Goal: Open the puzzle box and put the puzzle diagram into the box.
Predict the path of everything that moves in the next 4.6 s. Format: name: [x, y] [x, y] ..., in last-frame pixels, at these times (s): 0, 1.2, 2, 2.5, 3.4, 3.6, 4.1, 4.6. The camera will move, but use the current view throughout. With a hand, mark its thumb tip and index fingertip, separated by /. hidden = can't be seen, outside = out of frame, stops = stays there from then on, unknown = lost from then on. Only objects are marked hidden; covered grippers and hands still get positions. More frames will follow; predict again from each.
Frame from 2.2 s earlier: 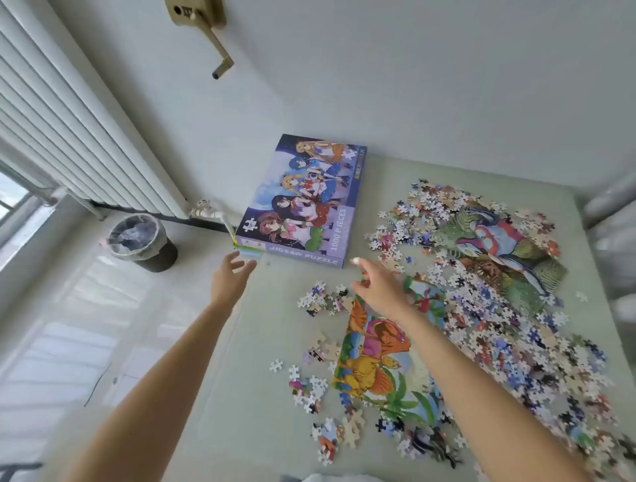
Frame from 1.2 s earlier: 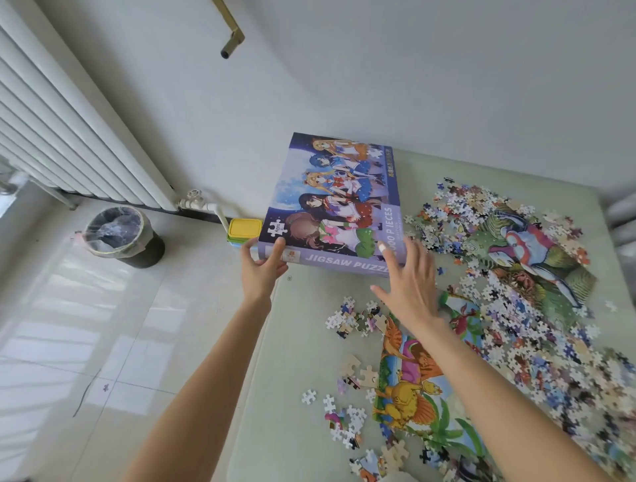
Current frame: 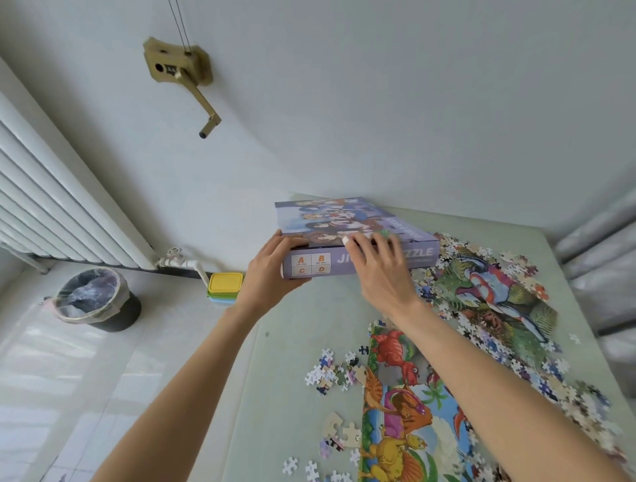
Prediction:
purple jigsaw puzzle box: [343, 231] [327, 251] [349, 216] [328, 212] [326, 218] [327, 216] [318, 216] [312, 214]
left hand: [311, 275]/[306, 240] [274, 280]/[272, 278] [264, 209]/[262, 214] [233, 150]/[217, 126] [236, 163]/[243, 132] [236, 156]/[224, 124] [242, 172]/[230, 147] [236, 177]/[205, 154]
right hand: [371, 271]/[353, 238] [374, 294]/[379, 292] [416, 238]/[461, 199] [454, 141]/[446, 144] [415, 152]/[412, 125] [419, 147]/[421, 116] [401, 162]/[422, 126] [391, 161]/[414, 126]

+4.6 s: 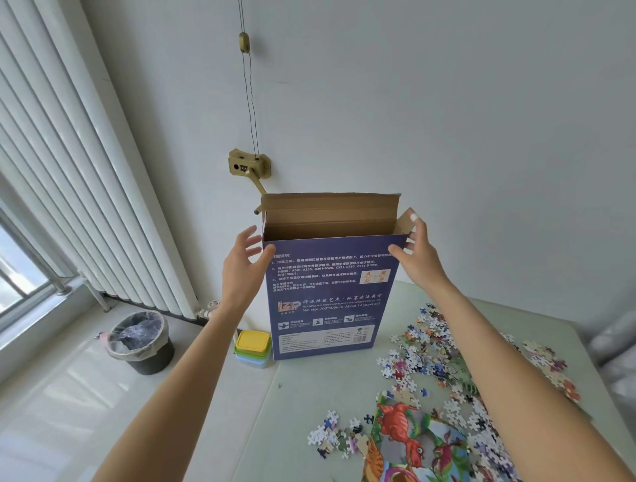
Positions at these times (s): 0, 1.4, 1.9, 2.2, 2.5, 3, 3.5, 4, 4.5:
purple jigsaw puzzle box: [330, 278] [317, 283] stops
dinosaur picture sheet: [415, 447] outside [447, 445] [446, 445] outside outside hidden hidden hidden
Ultraman picture sheet: [490, 377] [490, 377] [586, 385] [597, 391] [503, 433] [486, 427] [495, 423] [403, 308] [383, 157]
left hand: [272, 243]/[255, 226] [394, 465]/[374, 430] [402, 408]/[397, 400] [402, 404]/[392, 387] [417, 413]/[388, 403] [390, 418]/[388, 385] [389, 391]/[394, 381] [330, 288]/[333, 281] [295, 164]/[299, 165]
right hand: [390, 242]/[409, 217] outside [507, 431]/[513, 399] [523, 409]/[517, 400] [434, 458]/[426, 439] [474, 448]/[486, 428] [487, 400]/[484, 401] [453, 295]/[460, 299] [451, 145]/[455, 130]

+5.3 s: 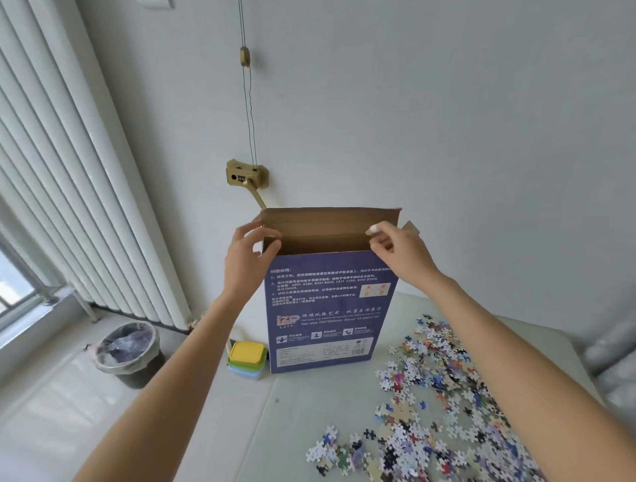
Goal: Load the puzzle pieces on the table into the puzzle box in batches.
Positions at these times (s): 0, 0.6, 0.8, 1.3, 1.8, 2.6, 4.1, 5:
left hand: [278, 243]/[283, 235] [343, 347]/[347, 336] [353, 455]/[358, 444] outside outside outside outside outside/[434, 477]
right hand: [373, 242]/[369, 234] [400, 376]/[394, 372] outside outside outside outside outside outside

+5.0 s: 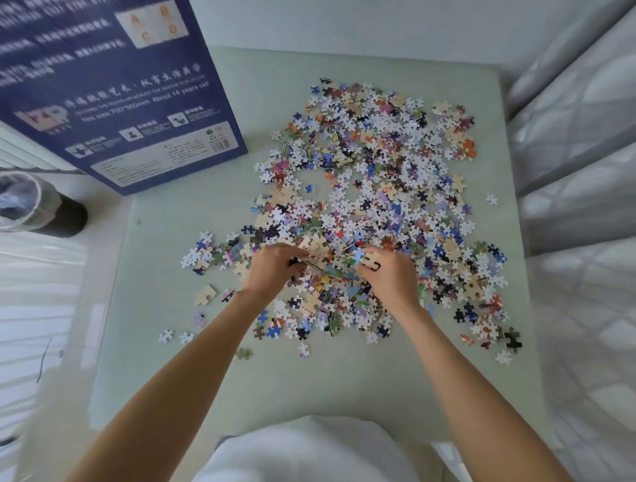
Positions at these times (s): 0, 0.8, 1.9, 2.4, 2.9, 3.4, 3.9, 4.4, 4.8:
handful of puzzle pieces: [303, 261] outside hidden hidden hidden hidden hidden hidden hidden
handful of puzzle pieces: [364, 259] outside outside hidden hidden hidden hidden hidden hidden
handful of puzzle pieces: hidden hidden hidden hidden hidden hidden [315, 244] [318, 243] [303, 252]
handful of puzzle pieces: hidden hidden hidden hidden hidden hidden [345, 243] [365, 241] [369, 243]
left hand: [304, 265]/[306, 252] outside outside outside [88, 86]/[114, 80] [310, 272]/[291, 213] [323, 266]/[315, 223] [323, 257]/[320, 224] [306, 249]/[305, 236]
right hand: [356, 263]/[363, 248] outside outside outside [234, 119]/[230, 118] [351, 281]/[376, 231] [339, 256]/[349, 222] [358, 244]/[360, 226] [360, 247]/[367, 227]

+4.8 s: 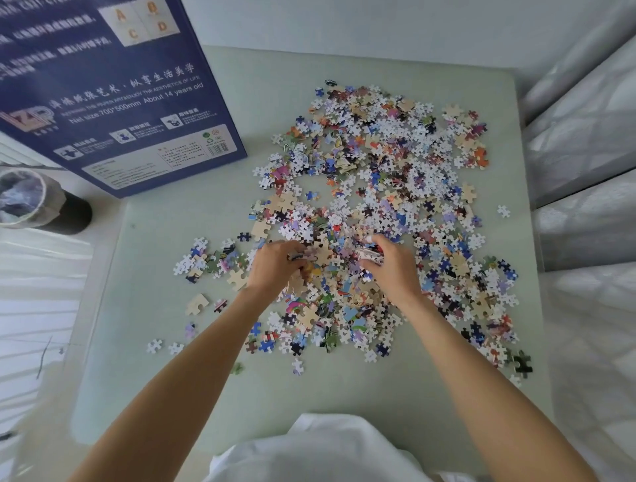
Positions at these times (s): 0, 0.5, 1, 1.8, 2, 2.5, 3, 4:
handful of puzzle pieces: [300, 262] [273, 254] outside outside outside hidden hidden hidden
handful of puzzle pieces: [370, 255] [363, 248] outside outside outside outside hidden hidden
left hand: [304, 259]/[303, 246] [279, 251]/[279, 241] outside outside outside outside outside [249, 267]/[232, 237]
right hand: [360, 260]/[368, 239] [351, 251]/[358, 230] outside outside outside outside outside [278, 250]/[280, 214]

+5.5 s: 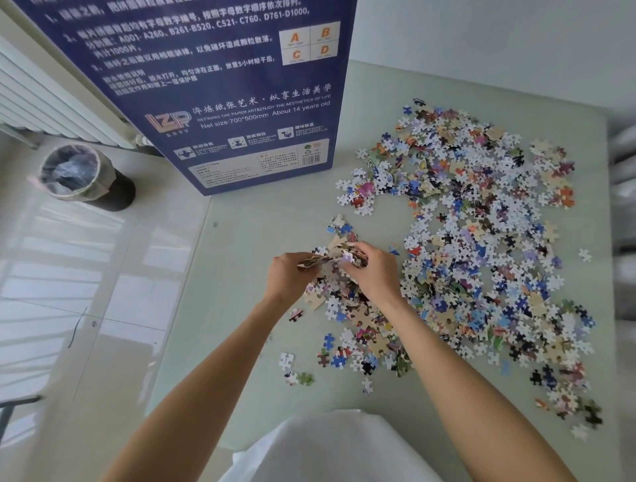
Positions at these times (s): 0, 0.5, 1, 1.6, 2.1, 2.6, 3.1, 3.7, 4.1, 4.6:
handful of puzzle pieces: [311, 262] [301, 204] outside hidden hidden hidden hidden hidden hidden hidden
handful of puzzle pieces: [349, 255] [391, 199] outside outside outside hidden hidden hidden hidden hidden
left hand: [314, 267]/[319, 257] [307, 206]/[317, 184] outside outside outside [216, 199]/[225, 180] [276, 367]/[255, 329] [333, 309]/[304, 257] [347, 340]/[346, 277] [344, 329]/[341, 275]
right hand: [342, 257]/[351, 242] [378, 212]/[381, 174] outside outside outside [305, 181]/[307, 174] [333, 342]/[352, 302] [353, 332]/[380, 260] [347, 336]/[368, 288] [359, 328]/[370, 301]

